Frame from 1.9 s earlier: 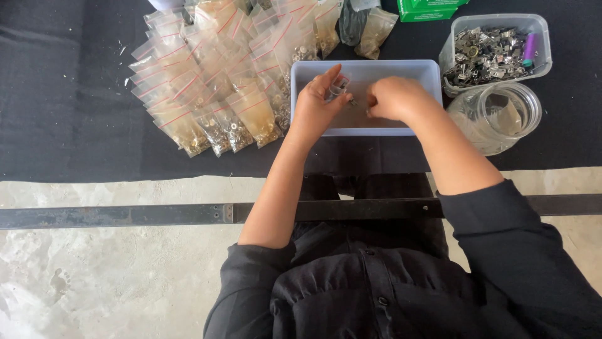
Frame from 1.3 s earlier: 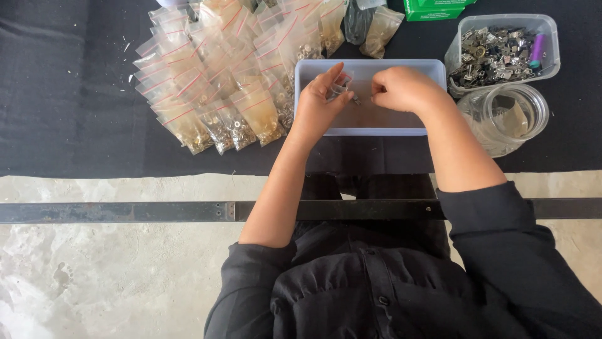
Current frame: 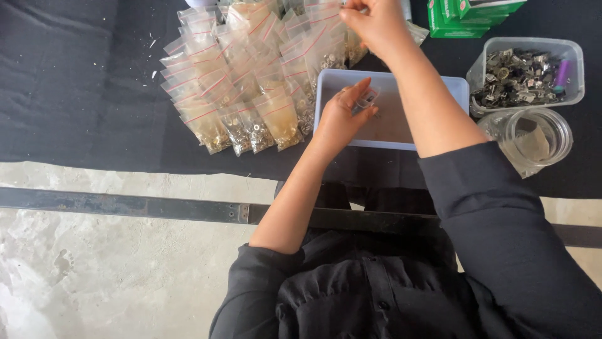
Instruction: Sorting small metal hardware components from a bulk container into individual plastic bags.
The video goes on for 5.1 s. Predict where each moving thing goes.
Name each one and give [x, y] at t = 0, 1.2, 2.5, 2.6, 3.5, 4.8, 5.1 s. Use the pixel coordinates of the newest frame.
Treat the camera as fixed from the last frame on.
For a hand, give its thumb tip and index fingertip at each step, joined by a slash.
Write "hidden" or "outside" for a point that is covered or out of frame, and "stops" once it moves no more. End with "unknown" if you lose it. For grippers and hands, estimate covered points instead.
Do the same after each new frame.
left hand: [373, 109]/[368, 79] [364, 109]/[362, 99] [376, 100]/[368, 69] [373, 97]/[360, 64] [382, 109]/[377, 68] [486, 77]/[473, 73] [479, 70]/[476, 65]
right hand: [344, 15]/[351, 19] [297, 88]/[298, 96] [363, 74]/[367, 74] [392, 86]/[395, 90] [390, 91]/[385, 84] [575, 80]/[558, 82] [579, 78]/[562, 82]

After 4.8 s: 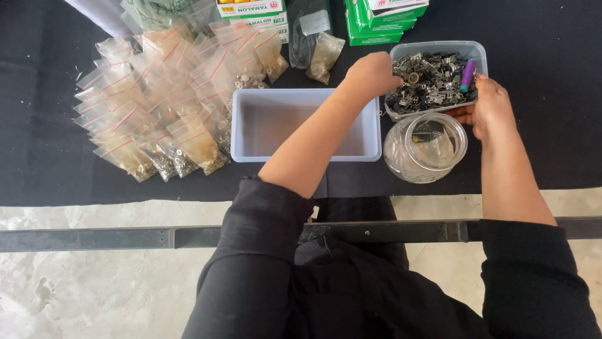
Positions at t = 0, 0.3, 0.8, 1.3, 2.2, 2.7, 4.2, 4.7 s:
small clear zip bag: hidden hidden hidden [268, 99] [230, 126] [208, 142] [235, 221] [247, 201]
clear tub of metal hardware: [435, 79] [439, 79] [468, 55] [387, 79] [301, 124] stops
dark metal clip: hidden hidden hidden hidden hidden [404, 104] [391, 97] [355, 102]
left hand: [396, 82]/[382, 79] [390, 75]/[383, 71] [417, 42]/[398, 43] [288, 61]/[286, 38] [255, 119]/[237, 122] [213, 119]/[232, 127] [242, 196]/[263, 191] [239, 195]/[255, 160]
right hand: [481, 77]/[471, 79] [484, 75]/[473, 80] [527, 60]/[505, 63] [454, 66]/[435, 65] [340, 132]/[336, 135] [437, 69]/[429, 63] [394, 104]/[388, 101] [351, 117]/[347, 110]

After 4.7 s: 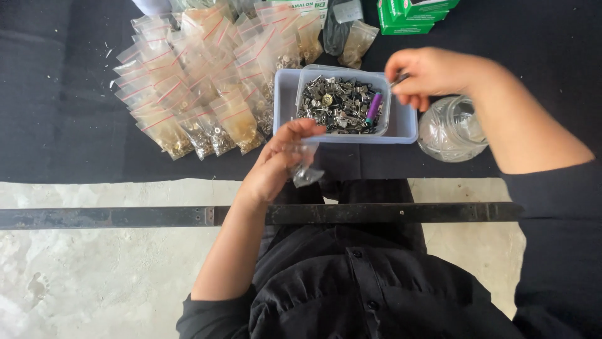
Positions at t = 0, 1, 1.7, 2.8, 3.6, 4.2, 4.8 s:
small clear zip bag: [305, 165] [263, 143] [313, 89] [297, 71] [304, 85] [293, 84] [304, 88]
left hand: [298, 158]/[313, 125] [242, 124]/[255, 102] [311, 83]/[317, 59] [295, 76]/[304, 61] [306, 87]/[308, 74] [298, 87]/[300, 73] [310, 90]/[310, 77]
right hand: [396, 92]/[391, 85] [423, 73]/[421, 72] [376, 74]/[372, 78] [349, 98]/[345, 95] [329, 98]/[329, 98] [336, 87]/[331, 86] [338, 102]/[341, 102]

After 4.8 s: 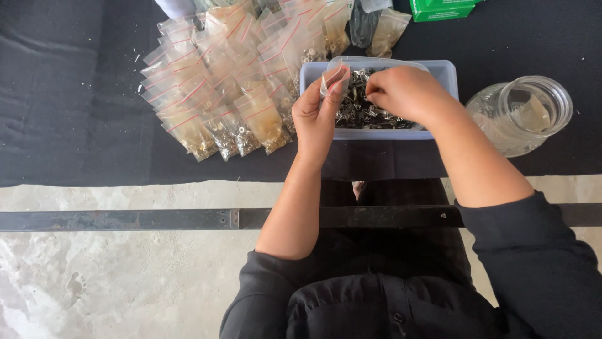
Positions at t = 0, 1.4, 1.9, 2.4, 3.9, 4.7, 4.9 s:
small clear zip bag: [335, 83] [340, 78] [350, 86] stops
bunch of silver metal clips: hidden [403, 74] [413, 76] hidden [366, 79] [366, 69] [370, 46]
left hand: [342, 84]/[342, 70] [333, 87]/[349, 67] [351, 90]/[351, 73] [356, 91]/[352, 72] [361, 96]/[353, 72] stops
right hand: [370, 98]/[372, 98] [400, 77]/[401, 86] [407, 63]/[398, 68] [365, 93]/[367, 86] [370, 71]/[359, 78] [378, 69]/[357, 71] [361, 64]/[352, 57]

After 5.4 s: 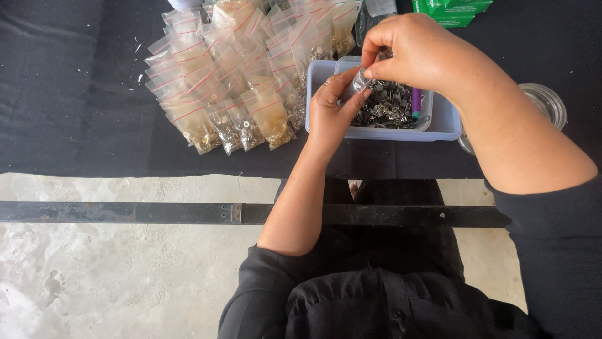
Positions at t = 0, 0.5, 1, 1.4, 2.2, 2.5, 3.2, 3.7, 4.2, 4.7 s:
small clear zip bag: [358, 83] [361, 79] [362, 80] [361, 79] [364, 74] [366, 87] [350, 70] [345, 74] [360, 76] [371, 87]
bunch of silver metal clips: [381, 55] [372, 61] [370, 65] hidden hidden hidden hidden hidden hidden hidden
bunch of silver metal clips: hidden hidden hidden hidden hidden hidden hidden [406, 82] [397, 90] [389, 97]
left hand: [367, 93]/[361, 68] [368, 93]/[361, 69] [368, 92]/[358, 70] [368, 92]/[360, 67] [374, 100]/[375, 87] [370, 94]/[378, 75] [338, 69]/[357, 58] [337, 74]/[345, 61] [358, 80]/[364, 69] [373, 95]/[372, 79]
right hand: [368, 75]/[370, 71] [379, 54]/[357, 54] [383, 42]/[347, 26] [432, 34]/[362, 11] [381, 61]/[380, 61] [381, 76]/[378, 76] [384, 115]/[380, 112] [411, 88]/[407, 74] [382, 117]/[382, 109] [395, 100]/[389, 92]

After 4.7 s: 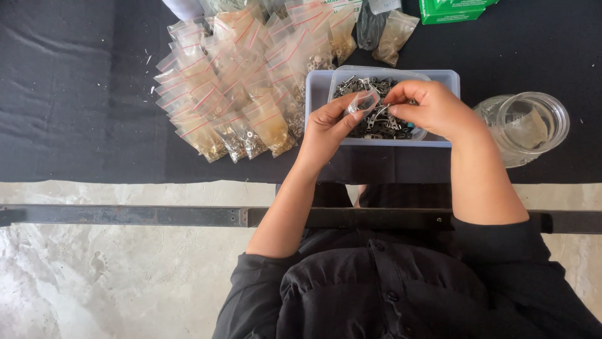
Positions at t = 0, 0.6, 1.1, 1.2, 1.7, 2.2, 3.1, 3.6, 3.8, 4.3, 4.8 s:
small clear zip bag: [362, 104] [357, 104] [357, 104] [357, 105] [357, 110] [358, 105] [355, 108] [360, 109] [354, 112] [349, 103] [353, 105]
bunch of silver metal clips: [385, 107] [398, 101] [383, 92] [375, 95] [381, 88] [387, 81] [354, 100] [366, 106] hidden hidden hidden
left hand: [364, 112]/[364, 95] [358, 115]/[360, 94] [358, 116]/[360, 94] [362, 118]/[360, 97] [365, 121]/[362, 98] [361, 119]/[363, 96] [363, 120]/[360, 98] [363, 123]/[359, 101] [362, 120]/[358, 99] [341, 103]/[357, 91] [345, 106]/[359, 91]
right hand: [391, 110]/[385, 102] [405, 99]/[400, 97] [394, 95]/[389, 88] [381, 99]/[378, 89] [378, 99]/[363, 101] [395, 94]/[367, 83] [358, 96]/[346, 93] [375, 105]/[366, 99] [365, 107]/[350, 102] [397, 128]/[398, 119] [400, 116]/[397, 115]

